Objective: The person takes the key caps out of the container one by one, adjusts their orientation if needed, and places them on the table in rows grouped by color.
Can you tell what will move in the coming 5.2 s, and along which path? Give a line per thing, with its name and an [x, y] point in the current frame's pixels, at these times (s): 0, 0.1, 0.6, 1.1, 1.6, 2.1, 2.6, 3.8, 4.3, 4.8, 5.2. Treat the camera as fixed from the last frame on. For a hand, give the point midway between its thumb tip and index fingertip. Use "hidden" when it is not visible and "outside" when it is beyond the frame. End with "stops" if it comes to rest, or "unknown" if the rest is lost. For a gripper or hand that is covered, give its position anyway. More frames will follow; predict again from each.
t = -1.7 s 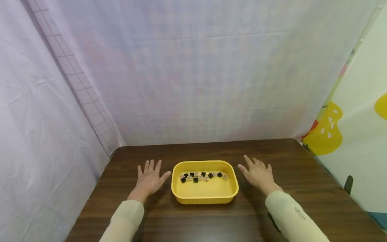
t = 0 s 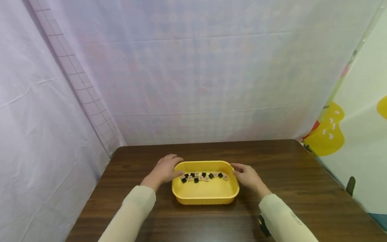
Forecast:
black key cap: [197, 180] [197, 180] [197, 180] [197, 180] [197, 180] [198, 179] [199, 179] [201, 174] [199, 168] [184, 157] [170, 160]
left hand: [190, 164] [192, 165] [208, 169] [210, 174] [206, 177] [202, 180] [201, 178] [206, 176] [207, 168] [192, 156] [177, 160]

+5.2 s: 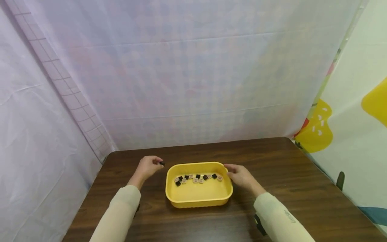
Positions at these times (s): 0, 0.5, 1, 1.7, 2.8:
black key cap: [162, 163] [153, 175] [154, 181] stops
left hand: [169, 163] [160, 176] [161, 181] [160, 180] [172, 162]

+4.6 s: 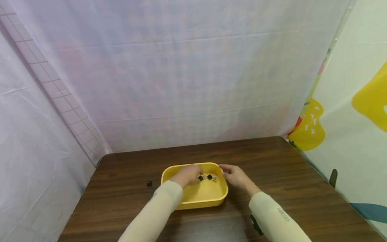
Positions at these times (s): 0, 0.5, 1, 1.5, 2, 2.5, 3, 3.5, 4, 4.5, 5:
black key cap: [201, 178] [201, 180] [201, 178] [198, 174] [191, 166] [176, 161] [154, 165] [142, 173] [142, 180] [144, 182] [144, 182]
left hand: [205, 177] [205, 178] [208, 178] [204, 173] [198, 166] [184, 162] [162, 164] [150, 173] [150, 180] stops

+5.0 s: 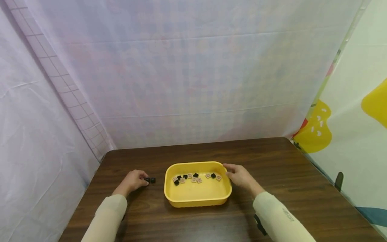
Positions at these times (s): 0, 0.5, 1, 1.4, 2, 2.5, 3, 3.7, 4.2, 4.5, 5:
left hand: [155, 180] [155, 180] [154, 180] [154, 178] [172, 161] [199, 161] [215, 168] [218, 175] [218, 179] stops

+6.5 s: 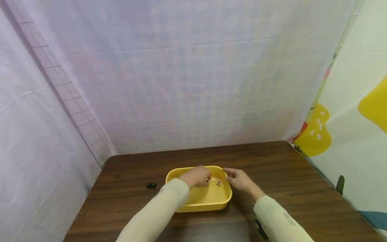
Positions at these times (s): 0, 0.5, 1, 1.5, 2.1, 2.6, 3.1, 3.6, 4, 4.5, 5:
black key cap: [207, 179] [192, 168] [166, 163] [144, 175] [143, 184] stops
left hand: [213, 181] [200, 168] [174, 163] [153, 174] [149, 184] [151, 184] [150, 183] [147, 175] [160, 164] [176, 163] [186, 165]

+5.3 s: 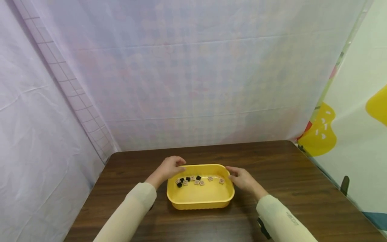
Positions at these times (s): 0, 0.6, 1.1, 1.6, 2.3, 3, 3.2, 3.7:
left hand: [192, 165] [206, 166] [205, 171] [203, 174] [206, 180] [206, 181] [208, 182] [209, 183]

